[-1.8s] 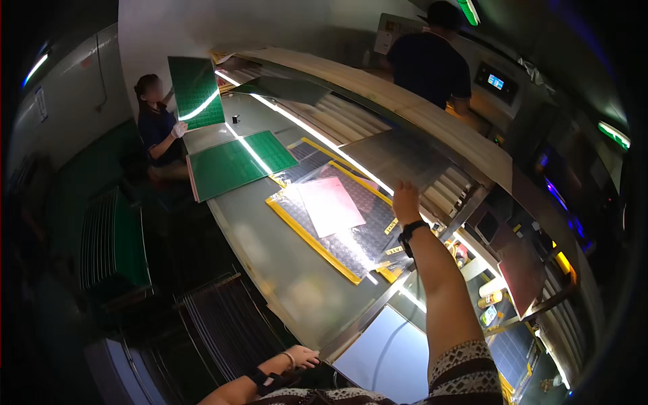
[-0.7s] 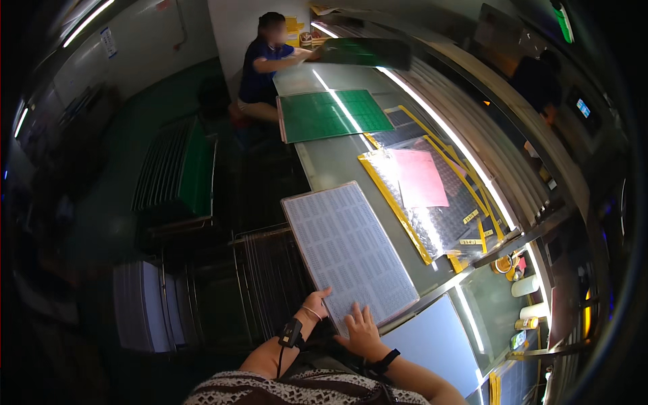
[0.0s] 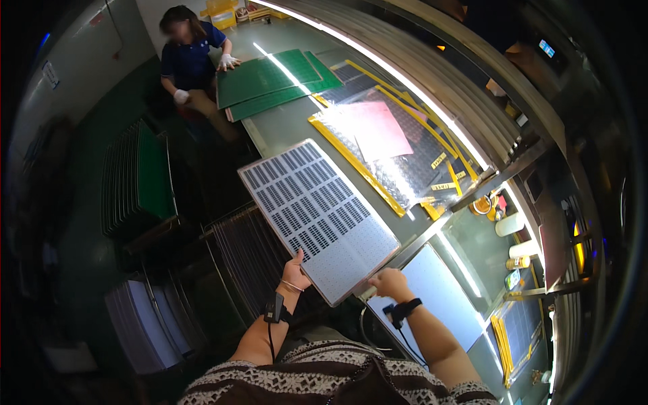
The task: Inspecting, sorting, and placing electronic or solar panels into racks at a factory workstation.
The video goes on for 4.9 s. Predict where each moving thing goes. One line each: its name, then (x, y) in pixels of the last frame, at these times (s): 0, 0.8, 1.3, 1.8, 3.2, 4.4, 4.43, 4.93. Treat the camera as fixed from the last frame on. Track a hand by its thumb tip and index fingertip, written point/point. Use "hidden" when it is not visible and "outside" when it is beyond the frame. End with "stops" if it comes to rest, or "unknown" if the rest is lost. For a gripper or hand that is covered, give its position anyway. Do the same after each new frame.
pale blue copper-edged panel: (319, 218) (323, 218) (328, 213) (318, 222) (349, 220) stops
clear film with bold black pattern: (319, 218) (321, 218) (337, 196) (415, 178) (433, 317) (422, 313) (422, 314) (431, 316)
left hand: (300, 248)/(312, 243) (289, 245)/(304, 242) (293, 242)/(309, 240) (302, 246)/(304, 247) (413, 251)/(411, 252) (405, 246)/(417, 239) (405, 246)/(417, 238) (419, 254)/(426, 243)
right hand: (369, 280)/(374, 282) (326, 307)/(322, 301) (353, 245)/(351, 246) (494, 270)/(492, 269) (431, 382)/(431, 384) (428, 386)/(429, 389) (428, 386)/(429, 389) (455, 365)/(466, 352)

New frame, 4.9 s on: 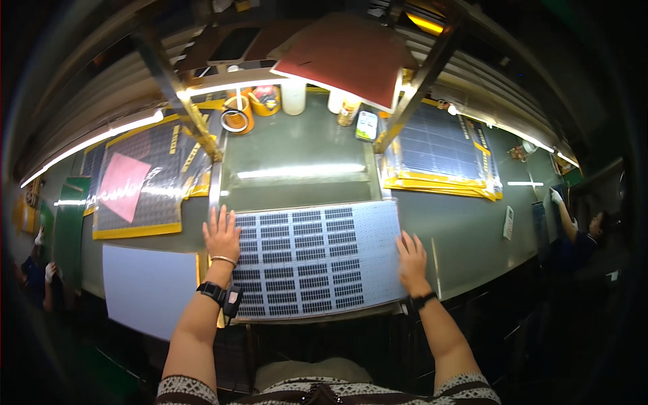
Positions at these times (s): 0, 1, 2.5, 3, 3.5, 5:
pale blue copper-edged panel: (150, 289) (150, 289) (161, 287) (144, 255) (158, 308) (153, 289)
pale blue copper-edged panel: (316, 260) (322, 270) (336, 251) (341, 262) stops
clear film with bold black pattern: (314, 260) (321, 272) hidden hidden hidden hidden
clear film with fine gray pattern: hidden hidden hidden hidden (150, 323) (281, 272)
left hand: (239, 229)/(232, 213) (251, 279)/(227, 263) (177, 328)/(179, 323) (181, 334)/(184, 319) (167, 357)/(170, 329) (187, 280)/(198, 275)
right hand: (407, 258)/(403, 238) (411, 322)/(409, 303) (392, 263)/(385, 265) (194, 276)/(188, 262) (221, 364)/(208, 362) (384, 298)/(384, 292)

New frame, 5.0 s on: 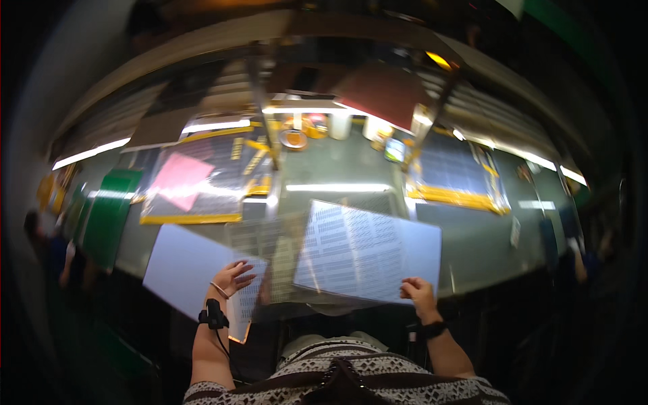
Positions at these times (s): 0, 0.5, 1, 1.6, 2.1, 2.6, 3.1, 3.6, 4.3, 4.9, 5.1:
clear film with fine gray pattern: (322, 258) (368, 258) (364, 259) (376, 258) stops
left hand: (236, 263)/(244, 262) (295, 236)/(297, 237) unknown
right hand: (406, 284)/(406, 279) (427, 311)/(428, 312) (428, 307)/(431, 309) (429, 307)/(432, 309) (433, 309)/(436, 309) (435, 308)/(439, 309) (435, 309)/(438, 310) (435, 309)/(438, 310) (434, 311)/(438, 312) (438, 306)/(443, 298) (440, 266)/(440, 251)

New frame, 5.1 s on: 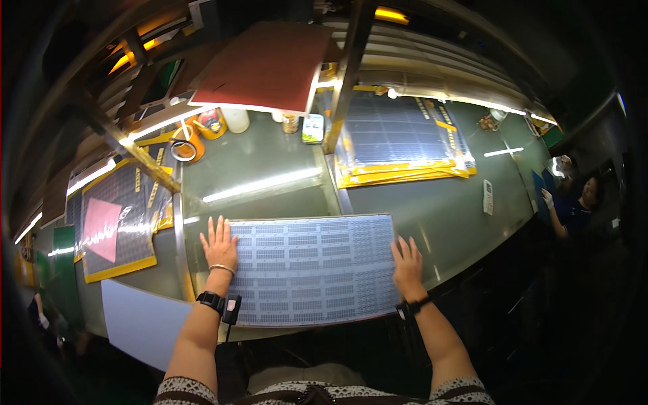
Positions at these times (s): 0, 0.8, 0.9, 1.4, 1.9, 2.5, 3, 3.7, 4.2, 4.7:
pale blue copper-edged panel: (144, 320) (144, 320) (144, 320) (144, 320) (144, 320) (144, 320) (150, 316) outside outside outside
pale blue copper-edged panel: (312, 270) (312, 276) (314, 273) (315, 265) (323, 271) (164, 121) hidden hidden hidden hidden
clear film with fine gray pattern: (312, 270) (313, 278) (314, 275) (313, 270) (320, 281) (122, 155) hidden hidden hidden hidden
left hand: (236, 238)/(226, 221) (239, 255)/(216, 239) (240, 266)/(215, 252) (250, 324)/(253, 330) (254, 318)/(260, 323) (78, 328)/(82, 297) (163, 343)/(174, 341) outside outside outside
right hand: (401, 261)/(398, 243) (410, 312)/(408, 296) (414, 317)/(415, 306) (407, 292)/(404, 290) (420, 293)/(419, 291) (450, 182)/(445, 150) (108, 65)/(107, 70) (205, 332)/(206, 330) (262, 351)/(263, 351) (282, 366)/(282, 365)

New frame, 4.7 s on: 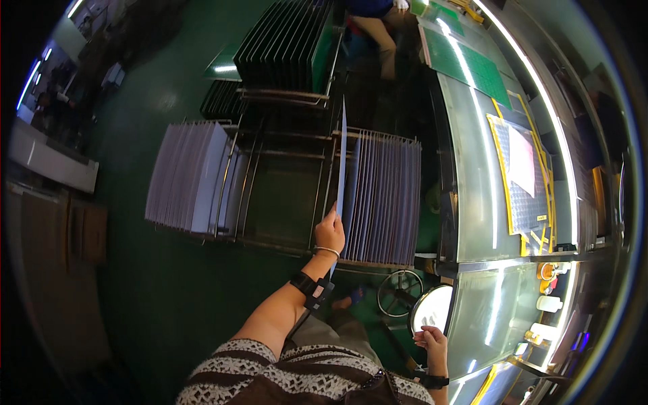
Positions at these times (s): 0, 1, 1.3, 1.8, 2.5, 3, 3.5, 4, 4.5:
pale blue copper-edged panel: (342, 167) (353, 162) (351, 165) (354, 165) (352, 165) (354, 166) (349, 200) stops
empty slotted metal rack: (283, 200) (283, 200) (283, 200) (283, 200) (283, 200) (283, 200) (283, 200) (283, 200) (250, 213)
left hand: (337, 217)/(336, 201) (347, 212)/(347, 199) (344, 211)/(343, 196) (347, 211)/(346, 196) (346, 210)/(346, 195) (349, 207)/(347, 193) (293, 258)/(284, 253) (281, 256)/(281, 243) (278, 277)/(278, 273)
right hand: (427, 332)/(423, 329) (421, 310)/(416, 307) (421, 309)/(417, 306) (423, 306)/(419, 304) (424, 305)/(419, 303) (425, 306)/(420, 303) (406, 322)/(402, 321) (389, 359)/(388, 358) (374, 333)/(374, 334)

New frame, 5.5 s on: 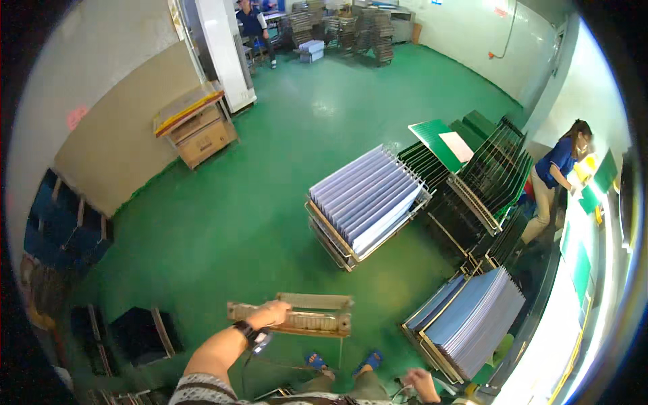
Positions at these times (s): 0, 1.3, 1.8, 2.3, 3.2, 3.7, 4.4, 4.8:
empty slotted metal rack: (294, 319) (218, 102) (275, 71) (317, 58) (343, 53) (356, 51) (324, 54) (321, 39)
green board with pink sheet: (442, 145) (442, 145) (442, 145) (442, 145) (433, 150) (418, 132) (402, 63) (349, 35)
left hand: (282, 317)/(285, 314) (243, 112)/(241, 114) (291, 88)/(288, 89) (330, 73)/(328, 74) (374, 72)/(367, 71) (325, 64)/(319, 63) (319, 77)/(316, 80) (316, 60)/(313, 63)
right hand: (408, 375)/(406, 375) (292, 134)/(290, 138) (377, 122)/(376, 123) (402, 140)/(400, 142) (442, 155)/(447, 156) (442, 139)/(442, 143) (413, 68)/(415, 69) (360, 40)/(360, 40)

